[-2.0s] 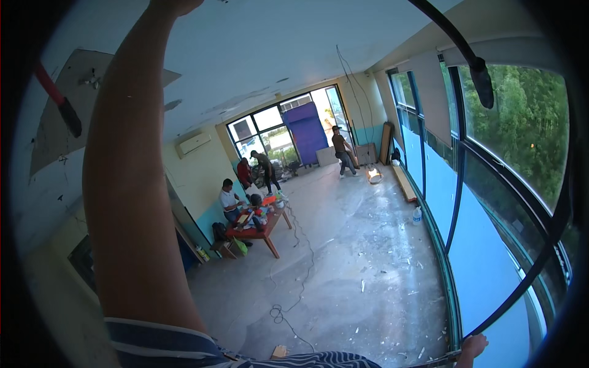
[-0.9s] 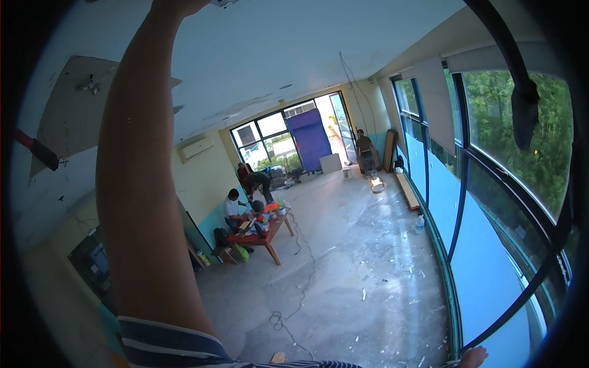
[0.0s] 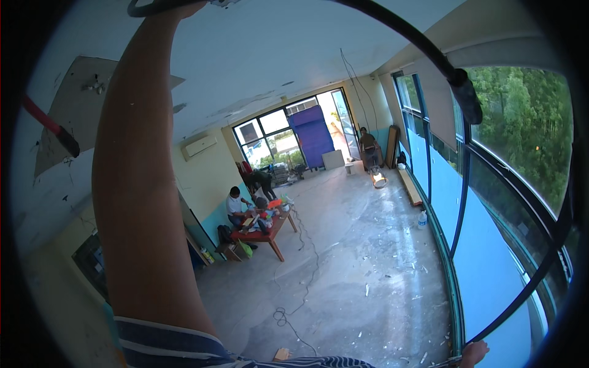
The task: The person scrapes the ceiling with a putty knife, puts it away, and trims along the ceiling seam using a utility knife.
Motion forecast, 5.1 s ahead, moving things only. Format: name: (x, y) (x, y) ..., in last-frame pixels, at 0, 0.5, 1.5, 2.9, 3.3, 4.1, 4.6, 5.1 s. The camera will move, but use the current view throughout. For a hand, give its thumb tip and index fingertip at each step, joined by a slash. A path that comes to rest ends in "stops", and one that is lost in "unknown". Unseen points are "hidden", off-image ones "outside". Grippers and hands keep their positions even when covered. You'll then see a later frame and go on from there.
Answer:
putty knife with black handle: (219, 3) (215, 4) outside hidden (331, 134) outside hidden hidden
left hand: outside outside outside/(204, 1) outside (322, 140)/(318, 137) outside outside/(301, 367) (297, 360)/(297, 357)
right hand: (475, 346)/(477, 347) (473, 345)/(477, 347) (472, 346)/(476, 348) (474, 343)/(478, 345) (472, 345)/(477, 347) outside outside outside

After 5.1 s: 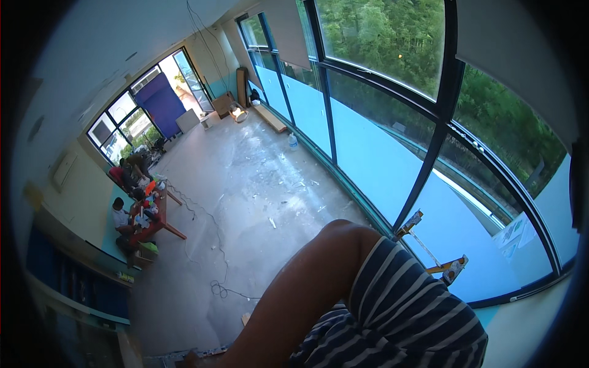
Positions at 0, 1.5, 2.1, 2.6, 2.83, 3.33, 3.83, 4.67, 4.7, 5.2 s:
putty knife with black handle: hidden (278, 303) (294, 267) (220, 174) (153, 31) hidden hidden (300, 39) (295, 52) (289, 201)
left hand: (263, 311)/(261, 309) (276, 311)/(272, 310) (296, 278)/(293, 277) (270, 222)/(244, 200) (254, 258)/(239, 249) (274, 320)/(268, 323) (269, 307)/(262, 307) (259, 175)/(253, 159) (255, 165)/(249, 150) (289, 208)/(297, 210)
right hand: outside (491, 248)/(449, 247) (330, 225)/(325, 235) (242, 184)/(241, 183) (181, 34)/(182, 24) unknown

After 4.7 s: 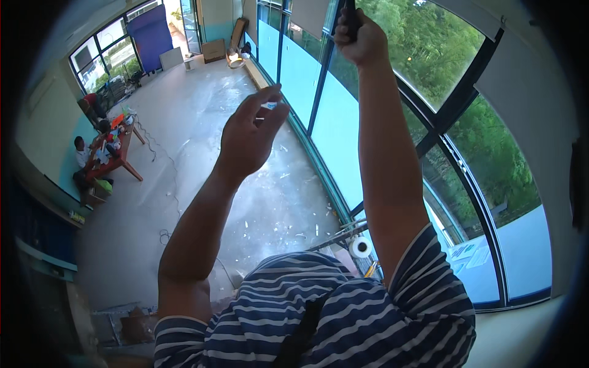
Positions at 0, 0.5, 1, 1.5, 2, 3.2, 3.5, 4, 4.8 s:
putty knife with black handle: (351, 15) (281, 159) outside hidden hidden hidden hidden hidden hidden
left hand: (284, 109)/(276, 90) (280, 166)/(287, 170) outside unknown
right hand: (361, 10)/(346, 13) (295, 180)/(290, 189) (388, 201)/(396, 203) (386, 201)/(392, 204) (387, 202)/(390, 209) (381, 211)/(382, 212) (382, 208)/(382, 209) (382, 211)/(384, 212) (385, 205)/(386, 206)

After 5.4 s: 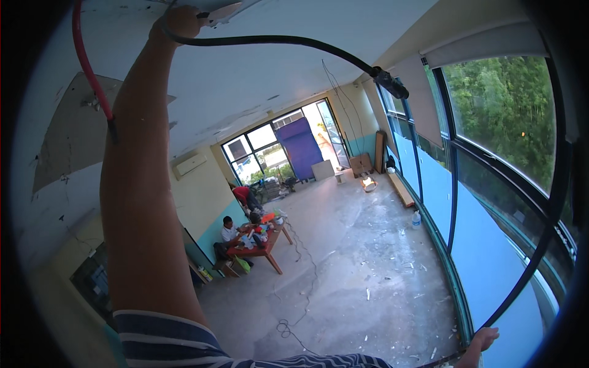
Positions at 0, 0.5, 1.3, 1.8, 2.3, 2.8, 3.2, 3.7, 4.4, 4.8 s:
putty knife with black handle: (216, 16) (216, 9) (201, 24) (223, 25) (215, 17) (218, 16) (213, 19) (217, 16) (216, 13) (216, 20)
left hand: (204, 18)/(196, 11) (206, 14)/(197, 9) (198, 28)/(185, 32) (211, 32)/(201, 27) (198, 25)/(192, 18) (200, 22)/(194, 15) (197, 26)/(194, 27) (204, 30)/(196, 22) (199, 27)/(192, 22) (207, 32)/(195, 37)

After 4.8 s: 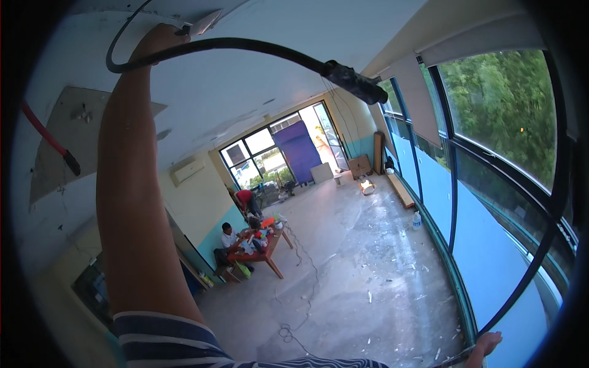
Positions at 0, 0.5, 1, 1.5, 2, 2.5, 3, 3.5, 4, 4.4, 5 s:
putty knife with black handle: (197, 26) (193, 30) (200, 18) (225, 49) (241, 45) outside outside outside outside (330, 105) (238, 16)
left hand: (187, 38)/(176, 44) (187, 41)/(179, 40) (185, 24)/(180, 15) (215, 57)/(209, 57) (229, 58)/(222, 56) outside outside outside outside (304, 124)/(294, 116) (240, 18)/(224, 10)

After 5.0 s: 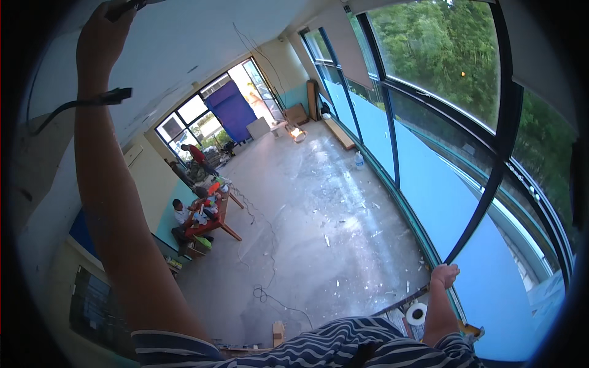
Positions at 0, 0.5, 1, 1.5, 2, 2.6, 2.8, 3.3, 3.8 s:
putty knife with black handle: (132, 6) (289, 272) (316, 313) (392, 322) (416, 315) (418, 308) (418, 308) hidden hidden
yellow utility knife: hidden (416, 336) (416, 336) (416, 336) (428, 332) (409, 302) (391, 241) (172, 3) outside
left hand: (132, 8)/(120, 4) (278, 268)/(273, 261) (301, 313)/(302, 310) (372, 325)/(377, 319) (401, 322)/(403, 316) (403, 319)/(410, 308) (387, 252)/(390, 243) (161, 12)/(154, 9) outside
right hand: (446, 267)/(451, 268) (450, 264)/(455, 265) (454, 263)/(459, 267) (434, 327)/(437, 329) (420, 342)/(427, 343) (406, 309)/(414, 310) (420, 268)/(427, 271) (445, 262)/(452, 266) (447, 263)/(452, 266)

